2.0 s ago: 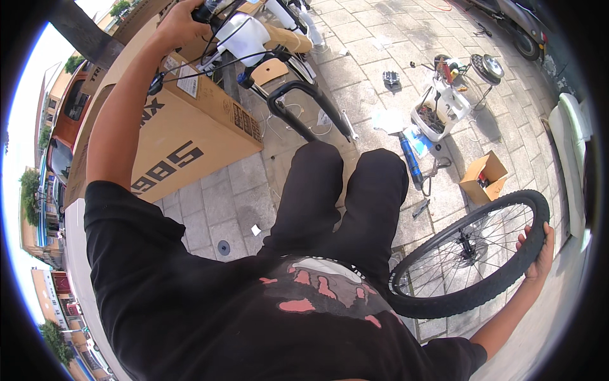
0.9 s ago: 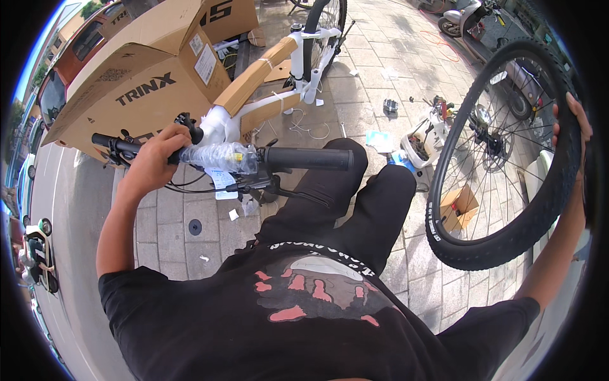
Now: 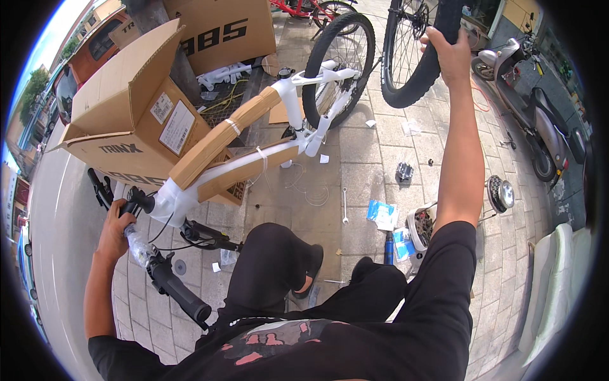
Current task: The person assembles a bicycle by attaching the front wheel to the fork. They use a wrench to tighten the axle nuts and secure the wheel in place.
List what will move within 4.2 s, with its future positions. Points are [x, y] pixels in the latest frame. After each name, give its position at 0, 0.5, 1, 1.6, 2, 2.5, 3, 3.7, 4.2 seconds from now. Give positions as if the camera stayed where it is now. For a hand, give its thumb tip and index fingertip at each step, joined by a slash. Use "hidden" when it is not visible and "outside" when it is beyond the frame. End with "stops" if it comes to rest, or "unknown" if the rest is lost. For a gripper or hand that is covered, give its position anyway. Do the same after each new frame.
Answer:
black front wheel with knobby tire: [419, 33] [399, 83] [375, 199] [384, 208] [387, 210] [390, 212] [392, 221] [390, 224] [400, 219]
white bicycle with black fork and cardboard wrapping: [233, 148] [239, 146] [214, 172] [220, 169] [212, 172] [222, 169] [232, 142] [329, 76] [340, 121]
left hand: [131, 230]/[132, 221] [135, 225]/[135, 213] [140, 215]/[147, 205] [146, 213]/[148, 202] [127, 231]/[121, 226] [199, 210]/[197, 201] [214, 172]/[212, 174] [325, 105]/[317, 106] [335, 106]/[329, 106]
right hand: [431, 28]/[438, 26] [404, 90]/[411, 87] [423, 197]/[425, 198] [429, 187]/[433, 192] [434, 197]/[439, 199] [418, 209]/[426, 210] [407, 228]/[421, 225] [395, 240]/[412, 236] [428, 249]/[437, 247]

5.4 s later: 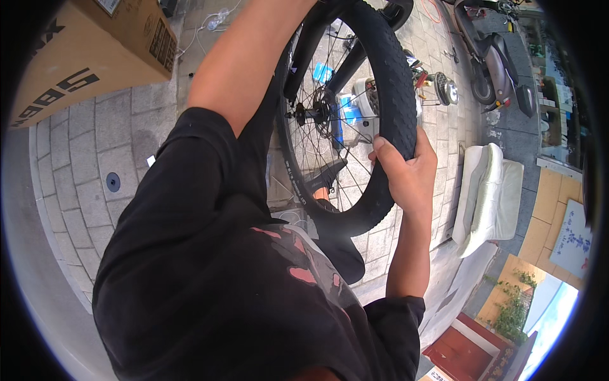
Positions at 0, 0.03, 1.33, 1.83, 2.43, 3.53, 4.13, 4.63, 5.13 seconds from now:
black front wheel with knobby tire: [341, 114] [339, 113] [332, 107] [335, 93] [359, 105] [334, 94] [339, 87] [326, 80] [326, 80]
white bicycle with black fork and cardboard wrapping: [352, 19] [350, 19] outside outside outside outside outside [384, 23] [384, 23]
left hand: outside outside outside outside outside outside [340, 17]/[334, 2] [305, 49]/[301, 41] [279, 63]/[291, 50]
right hand: [381, 145]/[389, 131] [377, 141]/[386, 128] [355, 125]/[360, 100] [352, 71]/[355, 64] [406, 93]/[390, 79] [350, 83]/[350, 64] [354, 83]/[350, 64] [370, 104]/[352, 95] [332, 108]/[332, 99]

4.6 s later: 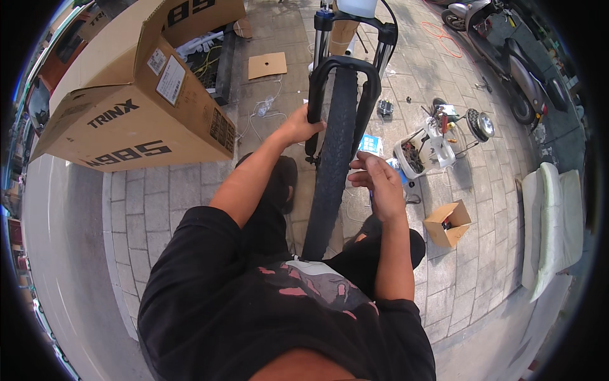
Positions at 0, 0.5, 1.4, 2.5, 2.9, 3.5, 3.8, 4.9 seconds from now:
left hand: [324, 124]/[321, 118] [308, 140]/[317, 127] [308, 155]/[311, 146] [311, 152]/[309, 145] [305, 154]/[306, 148] [305, 153]/[306, 146] [307, 156]/[308, 150] [307, 154]/[308, 144]
right hand: [370, 159]/[359, 155] [362, 172]/[363, 164] [359, 160]/[359, 155] [375, 160]/[360, 158] [379, 160]/[364, 157] [382, 157]/[363, 152] [374, 156]/[363, 156] [351, 163]/[345, 164]

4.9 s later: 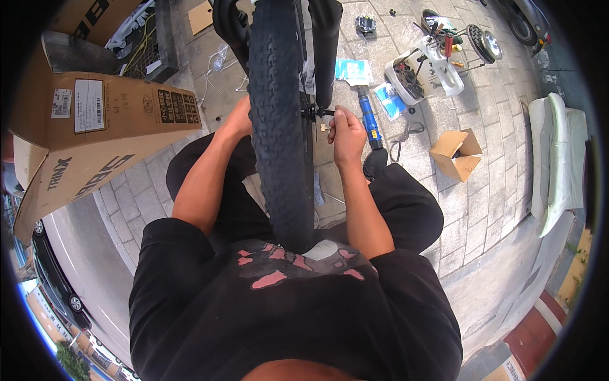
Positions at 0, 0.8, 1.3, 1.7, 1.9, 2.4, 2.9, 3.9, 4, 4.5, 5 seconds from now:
left hand: [278, 113]/[277, 97] [273, 119]/[273, 105] [275, 118]/[276, 100] [274, 120]/[279, 101] [277, 119]/[281, 96] [275, 115]/[271, 97] [272, 118]/[275, 97] [273, 116]/[274, 103] [272, 116]/[274, 105] [276, 49]/[266, 31] [281, 32]/[272, 24]
right hand: [337, 108]/[331, 109] [334, 110]/[331, 118] [336, 109]/[330, 128] [335, 115]/[333, 128] [334, 96]/[332, 105] [334, 118]/[329, 128] [332, 111]/[332, 120] [340, 106]/[345, 123] [339, 106]/[343, 123] [352, 101]/[345, 116] [345, 103]/[339, 119]

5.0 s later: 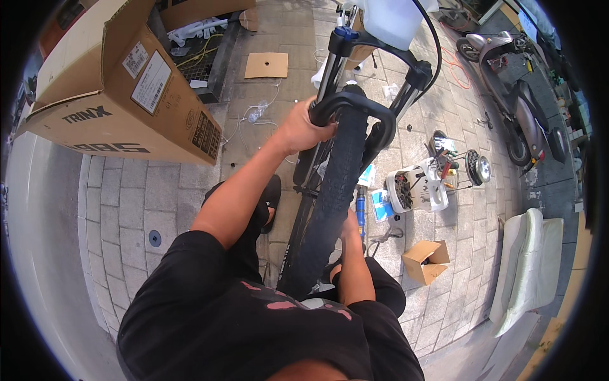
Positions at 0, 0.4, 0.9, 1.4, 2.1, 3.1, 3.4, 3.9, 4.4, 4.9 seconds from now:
black front wheel with knobby tire: [325, 195] [325, 195] [325, 195] [325, 195] [325, 195] [325, 195] [311, 220] [332, 202] [343, 209] [336, 205]
white bicycle with black fork and cardboard wrapping: [379, 48] [379, 48] [379, 48] [379, 48] [379, 48] [379, 48] [359, 32] [385, 43] [405, 56] [384, 89]
left hand: [336, 127]/[332, 117] [334, 128]/[331, 114] [336, 127]/[333, 119] [332, 124]/[334, 110] [315, 112]/[319, 100] [333, 115]/[331, 108] [318, 106]/[318, 106] [334, 117]/[334, 106] [350, 121]/[344, 112] [345, 119]/[339, 114]
right hand: [347, 195]/[338, 207] [348, 196]/[341, 208] [344, 197]/[338, 208] [347, 195]/[350, 208] [364, 166]/[344, 166] [351, 231]/[340, 227] [282, 281]/[316, 250] [301, 279]/[331, 254] [316, 283]/[345, 262] [295, 289]/[322, 264]

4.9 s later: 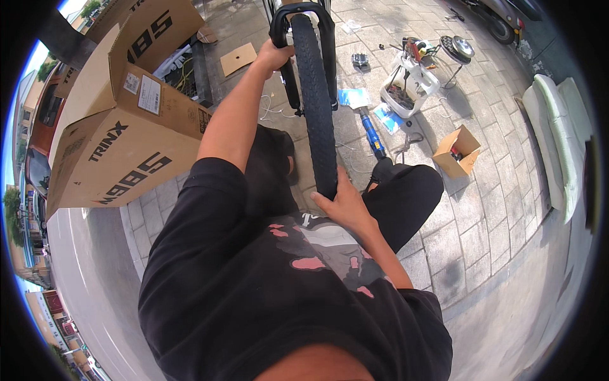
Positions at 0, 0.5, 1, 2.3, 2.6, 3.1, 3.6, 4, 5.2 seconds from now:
black front wheel with knobby tire: [317, 107] [306, 99] [297, 98] [273, 114] [273, 114] [248, 69] [275, 105] [278, 103] [234, 162]
white bicycle with black fork and cardboard wrapping: [299, 10] [296, 5] outside outside [311, 29] [284, 27] [304, 30] outside [257, 59]
left hand: [295, 49]/[291, 49] [296, 50]/[282, 48] [293, 77]/[282, 57] [274, 75]/[251, 61] [264, 76]/[246, 60] [262, 87]/[240, 57] [262, 81]/[239, 66] [253, 91]/[227, 81] [162, 204]/[147, 204]
right hand: [317, 195]/[334, 165] [301, 181]/[321, 148] [280, 188]/[294, 151] [332, 106]/[331, 105] [309, 233]/[313, 223] [324, 250]/[337, 248] [363, 227]/[367, 220] outside unknown

